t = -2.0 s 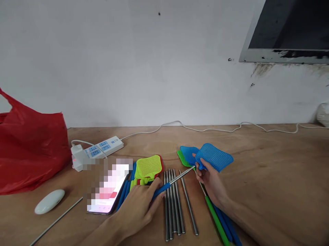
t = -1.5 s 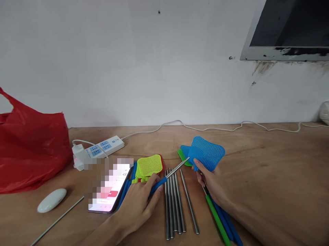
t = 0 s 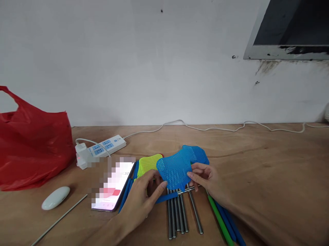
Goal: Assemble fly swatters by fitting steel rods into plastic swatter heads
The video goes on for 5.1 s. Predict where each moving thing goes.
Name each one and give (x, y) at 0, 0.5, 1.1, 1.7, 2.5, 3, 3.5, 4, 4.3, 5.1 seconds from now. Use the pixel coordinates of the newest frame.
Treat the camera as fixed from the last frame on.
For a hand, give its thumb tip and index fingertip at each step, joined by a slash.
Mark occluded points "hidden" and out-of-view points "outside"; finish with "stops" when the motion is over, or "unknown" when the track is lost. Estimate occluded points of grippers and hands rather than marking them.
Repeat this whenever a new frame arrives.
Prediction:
blue mesh swatter head: (175, 169) (157, 168) (160, 171) (155, 166) stops
blue handle grip: (164, 198) (163, 199) (163, 198) (165, 206) (164, 179) (157, 197) (147, 196) (150, 199) (152, 188) (152, 188)
telescopic steel rod: (186, 190) (187, 191) (185, 192) (184, 189) (186, 173) (184, 187) (193, 176) (192, 181) (190, 181) (178, 190)
left hand: (167, 182)/(162, 189) (148, 160)/(147, 168) (158, 180)/(160, 164) (158, 177)/(158, 163) (163, 183)/(159, 187) (164, 198)/(161, 201) (152, 199)/(147, 210) (161, 193)/(157, 203) (161, 178)/(159, 179) (168, 199)/(168, 200)
right hand: (187, 173)/(188, 174) (185, 194)/(179, 189) (182, 195)/(178, 194) (186, 188)/(180, 188) (188, 175)/(183, 168) (188, 185)/(188, 186) (212, 173)/(225, 177) (213, 173)/(225, 178) (209, 171)/(221, 176) (196, 178)/(206, 180)

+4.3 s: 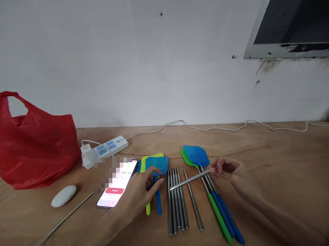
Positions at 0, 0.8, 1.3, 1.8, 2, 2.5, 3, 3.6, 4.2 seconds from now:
telescopic steel rod: (190, 180) (179, 189) (182, 188) (179, 195) (178, 191) (180, 192) (180, 192) (196, 198) (184, 197)
left hand: (163, 177)/(161, 178) (169, 197)/(169, 198) (156, 202)/(154, 213) (171, 201)/(167, 212) (170, 199)/(165, 212) (170, 199)/(164, 214) (172, 201)/(169, 214) (159, 173)/(160, 172) (162, 185)/(160, 165)
right hand: (209, 170)/(221, 175) (196, 177)/(206, 179) (209, 171)/(224, 177) (191, 187)/(208, 192) (193, 183)/(206, 186) (194, 183)/(208, 189) (195, 181)/(196, 180) (186, 159)/(191, 157) (180, 167)/(181, 166)

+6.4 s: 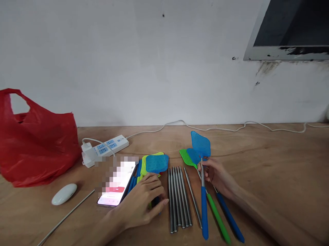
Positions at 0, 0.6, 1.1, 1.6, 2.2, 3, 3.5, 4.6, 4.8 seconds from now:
blue mesh swatter head: (201, 145) (220, 152) (214, 160) (209, 159) (213, 153) (232, 153) (222, 161) (216, 135) (210, 135)
blue handle grip: (205, 213) (176, 192) (164, 189) (160, 189) (161, 189) (144, 204) (158, 197) (154, 191) (154, 190)
telescopic steel rod: (203, 174) (196, 172) (187, 174) (179, 177) (182, 175) (180, 182) (180, 183) (194, 179) (192, 179)
left hand: (167, 200)/(164, 205) (168, 199)/(171, 197) (166, 193)/(170, 188) (165, 190)/(167, 186) (168, 189)/(173, 181) (152, 205)/(158, 193) (167, 196)/(168, 195) (159, 179)/(149, 191) (159, 177)/(145, 193)
right hand: (200, 162)/(202, 162) (203, 160)/(198, 161) (201, 159)/(195, 160) (197, 165)/(193, 167) (196, 163)/(195, 167) (216, 155)/(211, 159) (203, 164)/(194, 168) (196, 157)/(189, 156) (194, 157)/(187, 157)

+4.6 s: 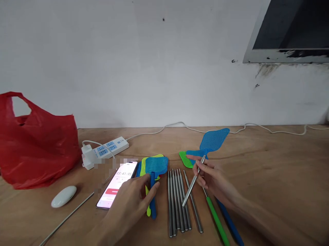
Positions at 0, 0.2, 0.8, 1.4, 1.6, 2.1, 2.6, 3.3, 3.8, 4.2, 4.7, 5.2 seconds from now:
blue mesh swatter head: (214, 141) (209, 141) (195, 147) (183, 151) (179, 154) (163, 178) (144, 157) (168, 184) (170, 167) (156, 163) stops
telescopic steel rod: (193, 182) (192, 182) (202, 198) (211, 201) (213, 201) (216, 208) (200, 181) (213, 193) (210, 191) (213, 189) (213, 191) (206, 189)
left hand: (158, 182)/(148, 194) (158, 180)/(144, 196) (155, 188)/(142, 205) (157, 184)/(143, 200) (154, 178)/(150, 181) (150, 176)/(158, 161) (141, 157)/(139, 166) (163, 169)/(157, 183) (161, 176)/(165, 169) (152, 166)/(155, 162) (148, 170)/(158, 171) (154, 172)/(160, 170)
right hand: (196, 160)/(189, 159) (193, 160)/(186, 159) (192, 164)/(183, 169) (191, 167)/(182, 176) (189, 171)/(183, 183) (185, 189)/(195, 213) (196, 183)/(202, 193) (186, 173)/(186, 182) (188, 170)/(180, 170) (194, 163)/(187, 170) (199, 160)/(191, 173) (198, 162)/(191, 168)

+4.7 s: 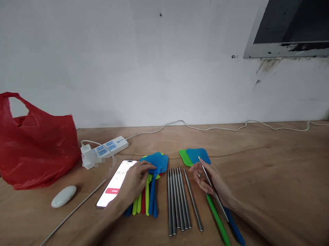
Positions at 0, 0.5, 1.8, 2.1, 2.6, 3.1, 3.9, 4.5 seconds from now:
telescopic steel rod: (213, 189) (206, 188) (191, 200) stops
green mesh swatter head: (186, 158) (186, 158) (186, 158) (186, 158) (184, 149) (206, 144) (231, 158) (224, 165)
green handle grip: (218, 219) (218, 219) (218, 219) (219, 220) (222, 221) (198, 215) (172, 193) (166, 201)
telescopic steel rod: (200, 177) (200, 177) (200, 177) (201, 179) (200, 183) (201, 174) (190, 177) (190, 185)
left hand: (148, 169)/(157, 170) (153, 171)/(159, 169) (163, 186)/(168, 189) (163, 186)/(168, 189) (162, 185)/(167, 189) (164, 187)/(168, 192) (174, 195)/(177, 201) (170, 205)/(178, 189)
right hand: (198, 158)/(190, 172) (198, 161)/(191, 167) (195, 172)/(207, 180) (200, 175)/(196, 171) (195, 172)/(197, 165) (203, 163)/(201, 160) (199, 162)/(201, 173) (197, 161)/(196, 176)

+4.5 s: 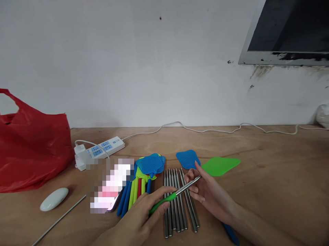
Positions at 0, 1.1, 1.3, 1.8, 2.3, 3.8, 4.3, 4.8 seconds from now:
green mesh swatter head: (220, 166) (211, 169) (210, 166) (213, 157) (213, 146) (186, 156) (182, 158) (167, 186)
green handle grip: (163, 202) (156, 203) (157, 201) (159, 202) (160, 191) (157, 201) stops
telescopic steel rod: (188, 185) (180, 188) (180, 185) (183, 180) (196, 182) (219, 204) (220, 205) (220, 213)
left hand: (166, 206)/(174, 190) (157, 209)/(169, 195) (162, 206)/(171, 193) (165, 195)/(160, 215) (164, 182)/(163, 173) (159, 181)/(156, 164) (155, 178)/(156, 166) (150, 184)/(164, 169)
right hand: (194, 163)/(193, 177) (202, 164)/(196, 167) (197, 165)/(190, 167) (197, 166)/(194, 167) (202, 158)/(197, 158) (195, 166)/(201, 182) (195, 174)/(200, 182) (189, 194)/(189, 197)

